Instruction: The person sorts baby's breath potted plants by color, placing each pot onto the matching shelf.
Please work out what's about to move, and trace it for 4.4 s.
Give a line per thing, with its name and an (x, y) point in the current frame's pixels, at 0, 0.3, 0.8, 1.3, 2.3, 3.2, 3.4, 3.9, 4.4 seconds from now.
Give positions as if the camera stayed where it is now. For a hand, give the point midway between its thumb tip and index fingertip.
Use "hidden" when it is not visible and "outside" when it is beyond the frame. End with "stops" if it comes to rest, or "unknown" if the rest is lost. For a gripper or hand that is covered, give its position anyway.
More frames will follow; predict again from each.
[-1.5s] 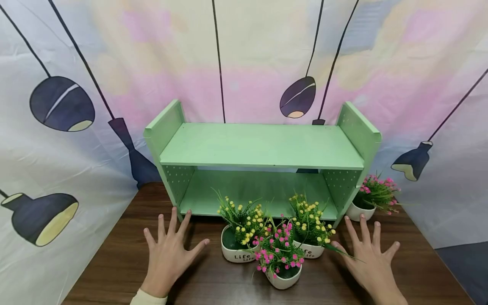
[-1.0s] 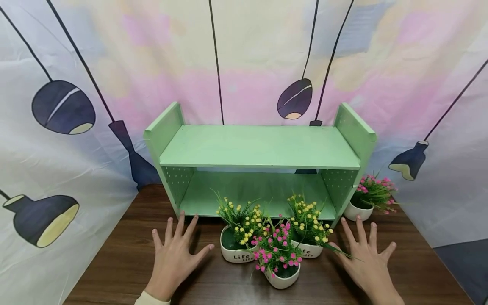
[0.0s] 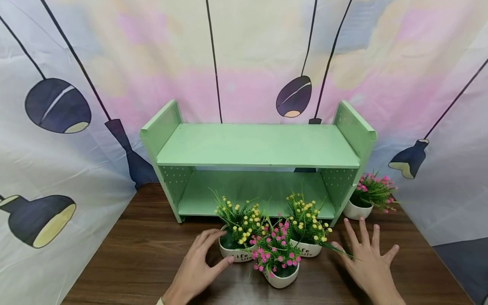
left hand: (225, 245) (228, 244) (227, 254) (227, 256) (225, 259) (224, 258) stops
right hand: (334, 231) (338, 231) (350, 229) (360, 228) (366, 136) (358, 135) stops

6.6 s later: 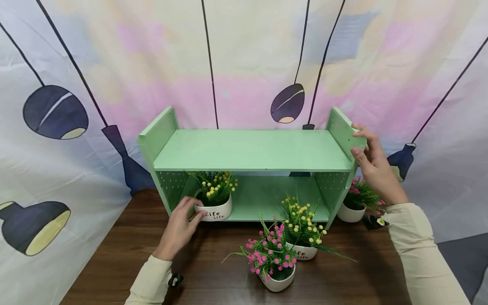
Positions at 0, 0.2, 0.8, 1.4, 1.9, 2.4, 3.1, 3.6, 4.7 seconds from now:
white pot of yellow flowers: (213, 197) (215, 196) (216, 195) (220, 189) stops
white pot of pink flowers: (274, 263) (274, 263) (274, 263) (274, 263) (274, 263) (274, 263) (270, 261) (253, 257) (235, 243)
left hand: (198, 211) (198, 207) (199, 205) (203, 208) (226, 230) (248, 255) (242, 268) (226, 264) (216, 257)

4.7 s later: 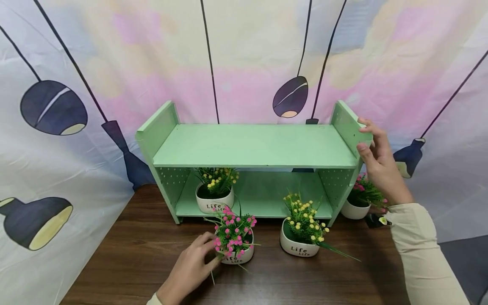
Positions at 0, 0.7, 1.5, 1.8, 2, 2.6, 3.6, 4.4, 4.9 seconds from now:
white pot of pink flowers: (236, 240) (236, 238) (229, 227) (221, 213) (214, 207) (199, 180) (198, 149) (203, 134) (204, 129)
left hand: (217, 254) (218, 251) (210, 242) (201, 235) (195, 224) (178, 200) (174, 169) (181, 148) (183, 139)

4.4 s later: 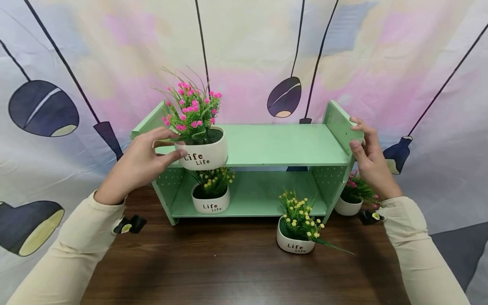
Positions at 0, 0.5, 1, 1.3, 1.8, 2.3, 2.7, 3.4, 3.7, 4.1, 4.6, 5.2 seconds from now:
left hand: (178, 149) (180, 139) (184, 146) (185, 148) (185, 148) (183, 148) (183, 149) (179, 144) (156, 140) (131, 126) (139, 132) (137, 131)

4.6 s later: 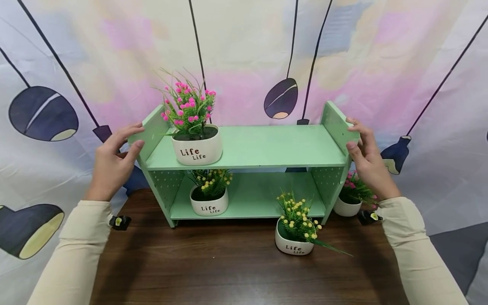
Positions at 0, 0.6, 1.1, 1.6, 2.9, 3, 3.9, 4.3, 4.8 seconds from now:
white pot of yellow flowers: (295, 230) (295, 230) (295, 230) (295, 230) (294, 228) (295, 229) (295, 229) (294, 229) (289, 221)
right hand: (344, 135) (343, 135) (356, 138) (342, 197) (301, 241) (299, 239) (301, 239) (300, 242) (297, 235)

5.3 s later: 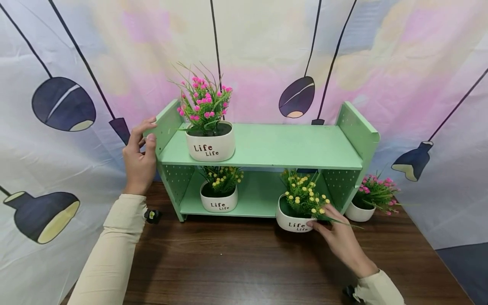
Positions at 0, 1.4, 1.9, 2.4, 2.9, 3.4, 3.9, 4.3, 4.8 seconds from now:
white pot of yellow flowers: (299, 205) (293, 194) stops
right hand: (304, 222) (296, 208) (297, 211) (295, 207) (295, 207) (303, 209) (328, 218) (353, 215) (351, 215)

